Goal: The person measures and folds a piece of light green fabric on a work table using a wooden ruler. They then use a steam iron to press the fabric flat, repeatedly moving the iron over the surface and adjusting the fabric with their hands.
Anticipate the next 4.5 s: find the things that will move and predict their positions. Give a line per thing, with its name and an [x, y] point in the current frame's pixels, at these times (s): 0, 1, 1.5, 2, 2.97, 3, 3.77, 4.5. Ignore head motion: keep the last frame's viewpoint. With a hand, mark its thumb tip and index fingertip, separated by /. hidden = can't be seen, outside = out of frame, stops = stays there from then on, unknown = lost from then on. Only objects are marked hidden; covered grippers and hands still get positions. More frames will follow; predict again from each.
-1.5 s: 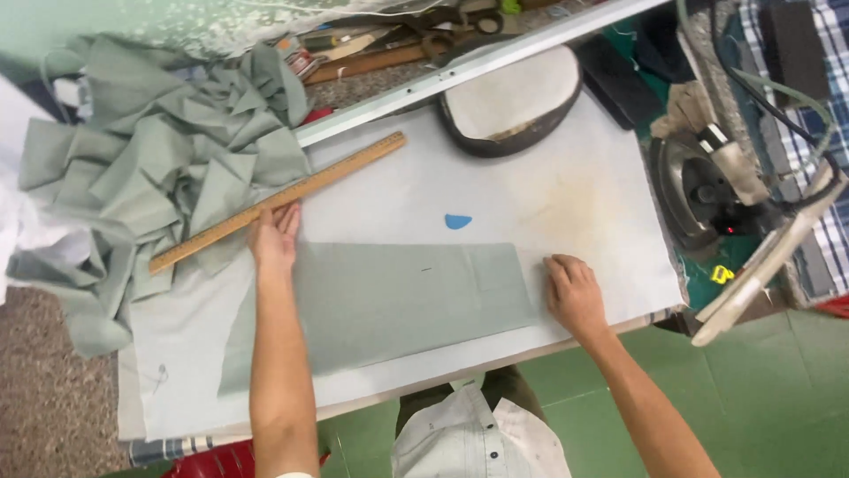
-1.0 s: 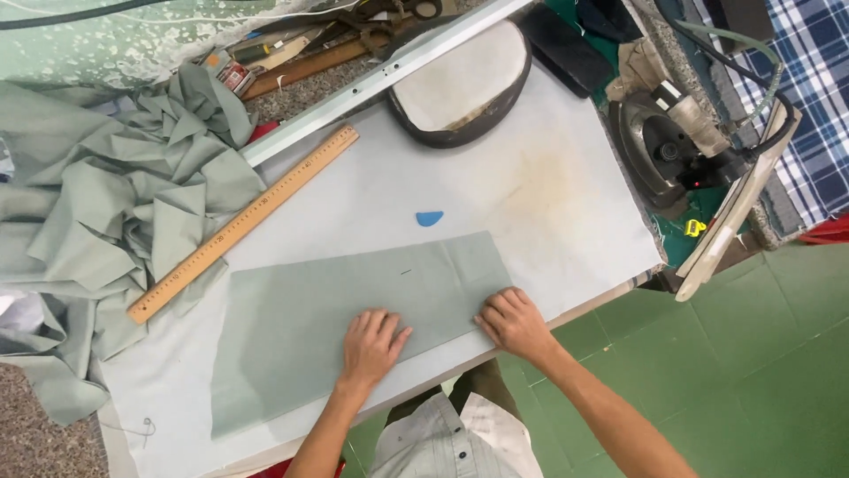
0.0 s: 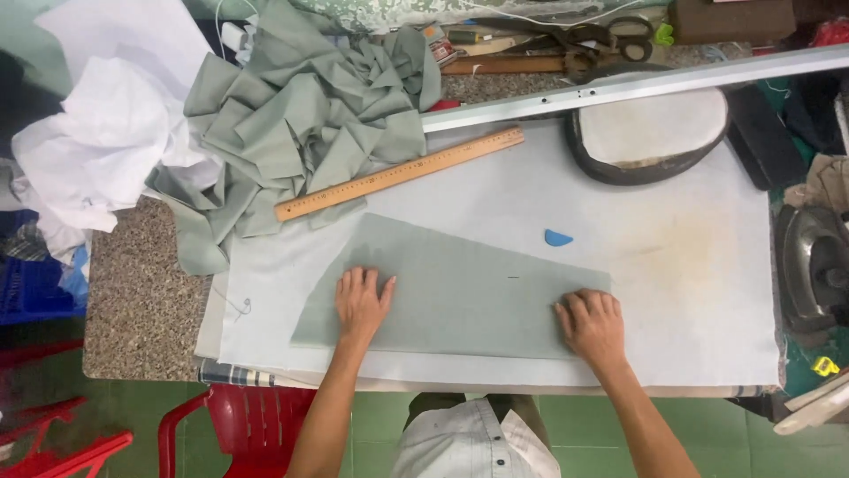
steam iron: [819, 266] [835, 265] [772, 297] [680, 294] [675, 294] [677, 289] [699, 238] [699, 241]
left hand: [395, 280]/[376, 277] [575, 362]/[554, 337] [526, 312]/[499, 283] [526, 308]/[505, 273] [608, 324]/[583, 279] [630, 326]/[603, 279] [717, 312]/[666, 276] outside
right hand: [558, 307]/[569, 298] [845, 240]/outside [780, 291]/[795, 271] [684, 269]/[705, 254] [675, 280]/[698, 280] [677, 273]/[700, 272] [696, 221]/[714, 216] [701, 223]/[723, 214]

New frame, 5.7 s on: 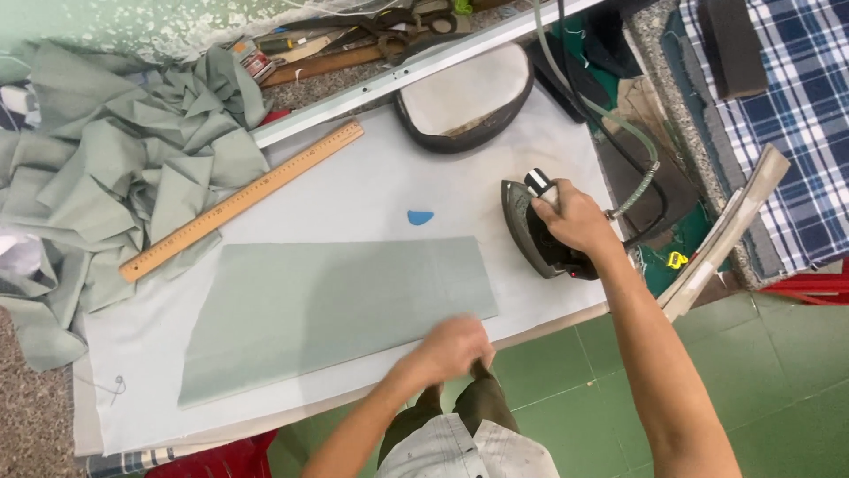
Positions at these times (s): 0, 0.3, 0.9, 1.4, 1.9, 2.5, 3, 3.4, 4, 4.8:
steam iron: [544, 228] [542, 228] [571, 219] [577, 221] [581, 226] [540, 225] [532, 213] [526, 196] [546, 219] [546, 220]
black rectangular block: [568, 77] [568, 77] [568, 77] [554, 85] [482, 150] [298, 249] [303, 197] stops
left hand: [487, 346]/[470, 353] [535, 342]/[526, 336] [528, 141]/[535, 128] [559, 118]/[574, 108] [495, 179]/[507, 117] [330, 255]/[326, 209] [340, 216]/[339, 182] [470, 307]/[459, 300] [475, 306]/[462, 307] [481, 278]/[461, 278]
right hand: [535, 202]/[553, 191] [536, 206]/[558, 203] [554, 228]/[564, 214] [553, 226]/[557, 219] [562, 226]/[570, 213] [531, 218]/[547, 205] [525, 204]/[539, 188] [516, 182]/[530, 166] [534, 209]/[546, 195] [534, 210]/[546, 195]

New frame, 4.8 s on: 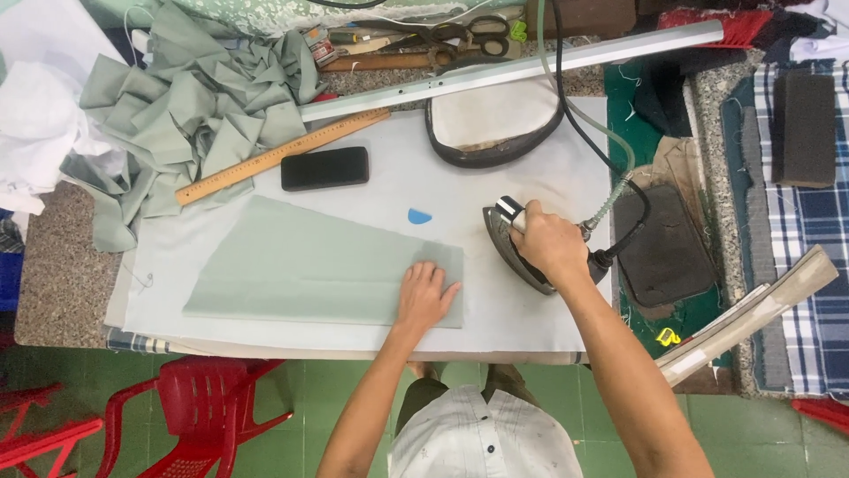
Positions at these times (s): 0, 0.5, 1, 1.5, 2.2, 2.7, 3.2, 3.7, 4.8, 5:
steam iron: [524, 247] [523, 241] [520, 238] [522, 238] [464, 265] [358, 293] [302, 288] [290, 295] [415, 321] [418, 321]
left hand: [459, 285]/[441, 280] [458, 282]/[438, 282] [450, 297]/[435, 296] [462, 323]/[449, 314] [353, 293]/[332, 268] [315, 281]/[307, 256] [210, 287]/[200, 276] unknown
right hand: [513, 233]/[532, 223] [514, 231]/[532, 221] [514, 227]/[530, 216] [515, 226]/[530, 215] [449, 263]/[470, 237] [344, 303]/[362, 283] [289, 300]/[304, 282] [273, 302]/[289, 279] [403, 341]/[415, 317] [408, 340]/[418, 316]

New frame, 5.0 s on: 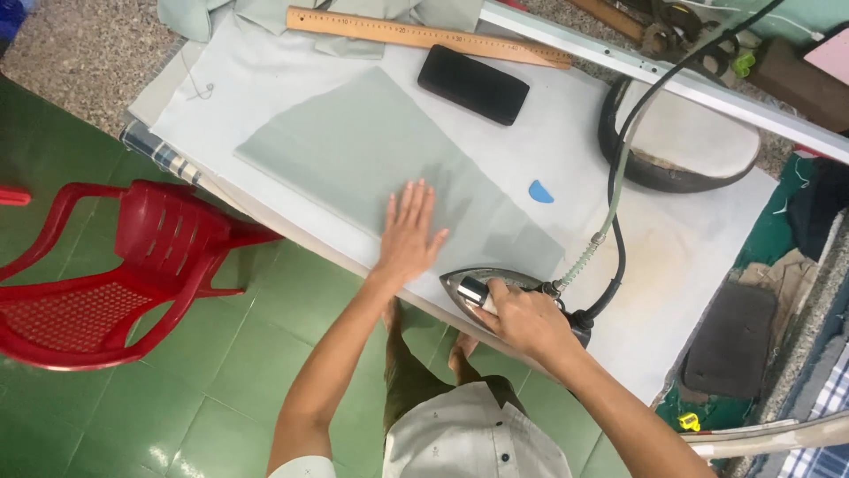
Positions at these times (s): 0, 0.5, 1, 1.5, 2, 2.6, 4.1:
steam iron: [497, 301] [524, 325] [519, 320] [448, 272] [390, 237] [392, 236] [663, 312]
left hand: [448, 231]/[432, 190] [477, 251]/[461, 212] [469, 245]/[458, 209] [375, 187]/[364, 157] [315, 156]/[306, 129] [324, 156]/[310, 124] [495, 225]/[505, 183]
right hand: [481, 316]/[496, 296] [515, 336]/[528, 317] [505, 330]/[521, 315] [425, 279]/[446, 264] [362, 238]/[383, 226] [363, 234]/[381, 227] [687, 295]/[707, 308]

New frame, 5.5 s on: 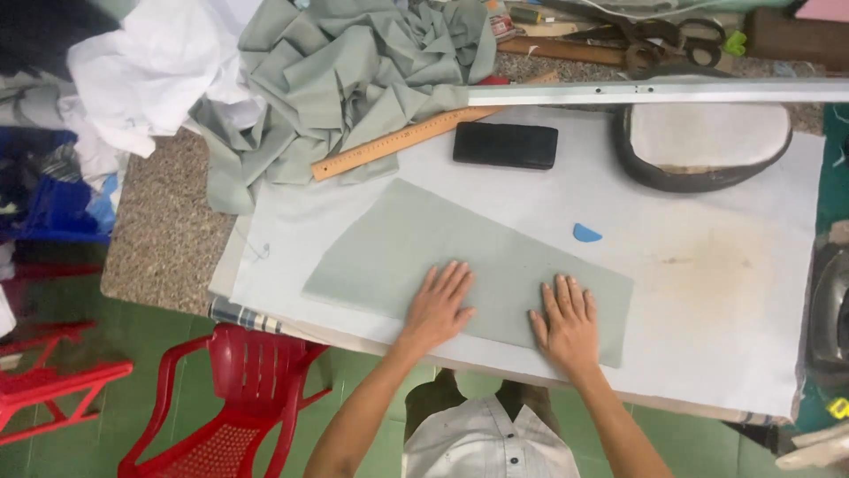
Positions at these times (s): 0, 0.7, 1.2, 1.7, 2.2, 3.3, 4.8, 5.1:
left hand: [474, 309]/[472, 274] [493, 312]/[507, 279] [418, 234]/[412, 215] [401, 147]/[400, 131] [506, 292]/[499, 252] [296, 407]/[274, 407] [319, 422]/[282, 425] [430, 339]/[410, 312]
right hand: [531, 312]/[543, 285] [532, 313]/[544, 284] [532, 312]/[544, 284] [528, 310]/[539, 281] [526, 311]/[539, 281] [515, 300]/[525, 282] [436, 413]/[430, 401] [517, 362]/[512, 350]

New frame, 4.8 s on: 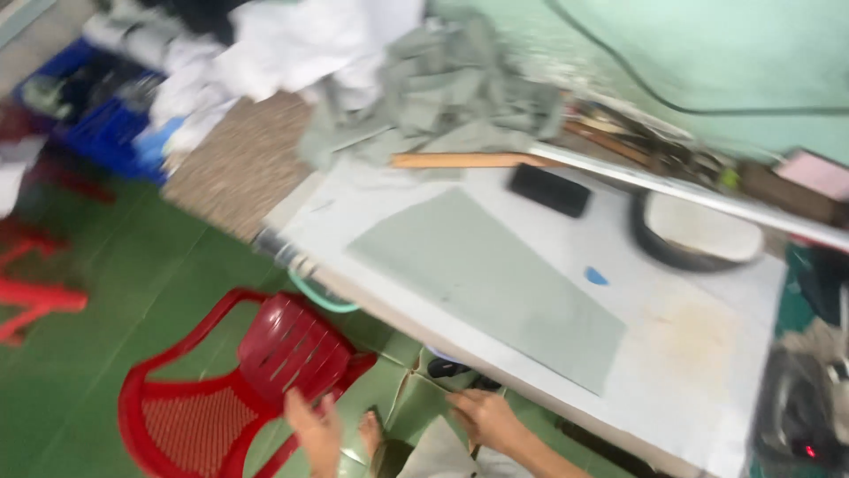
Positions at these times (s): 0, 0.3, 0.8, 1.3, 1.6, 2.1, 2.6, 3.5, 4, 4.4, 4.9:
steam iron: [799, 412] [799, 412] [799, 412] [799, 412] [799, 412] [799, 412] [799, 412] [703, 340] [495, 297] [463, 278] [522, 306]
left hand: [330, 401]/[294, 394] [470, 329]/[456, 301] [428, 361]/[412, 330] [489, 452]/[479, 408] [513, 389]/[511, 349] [504, 283]/[501, 251] [505, 283]/[500, 251] [528, 294]/[509, 266] [433, 259]/[415, 237] [428, 283]/[405, 258] [470, 283]/[453, 252]
right hand: [454, 410]/[450, 397] [548, 368]/[544, 356] [445, 350]/[439, 342] [501, 447]/[500, 435] [543, 399]/[546, 384] [557, 309]/[572, 293] [710, 339]/[727, 322] [715, 335]/[729, 317] [488, 292]/[496, 269] [445, 265]/[463, 248] [518, 289]/[531, 279]

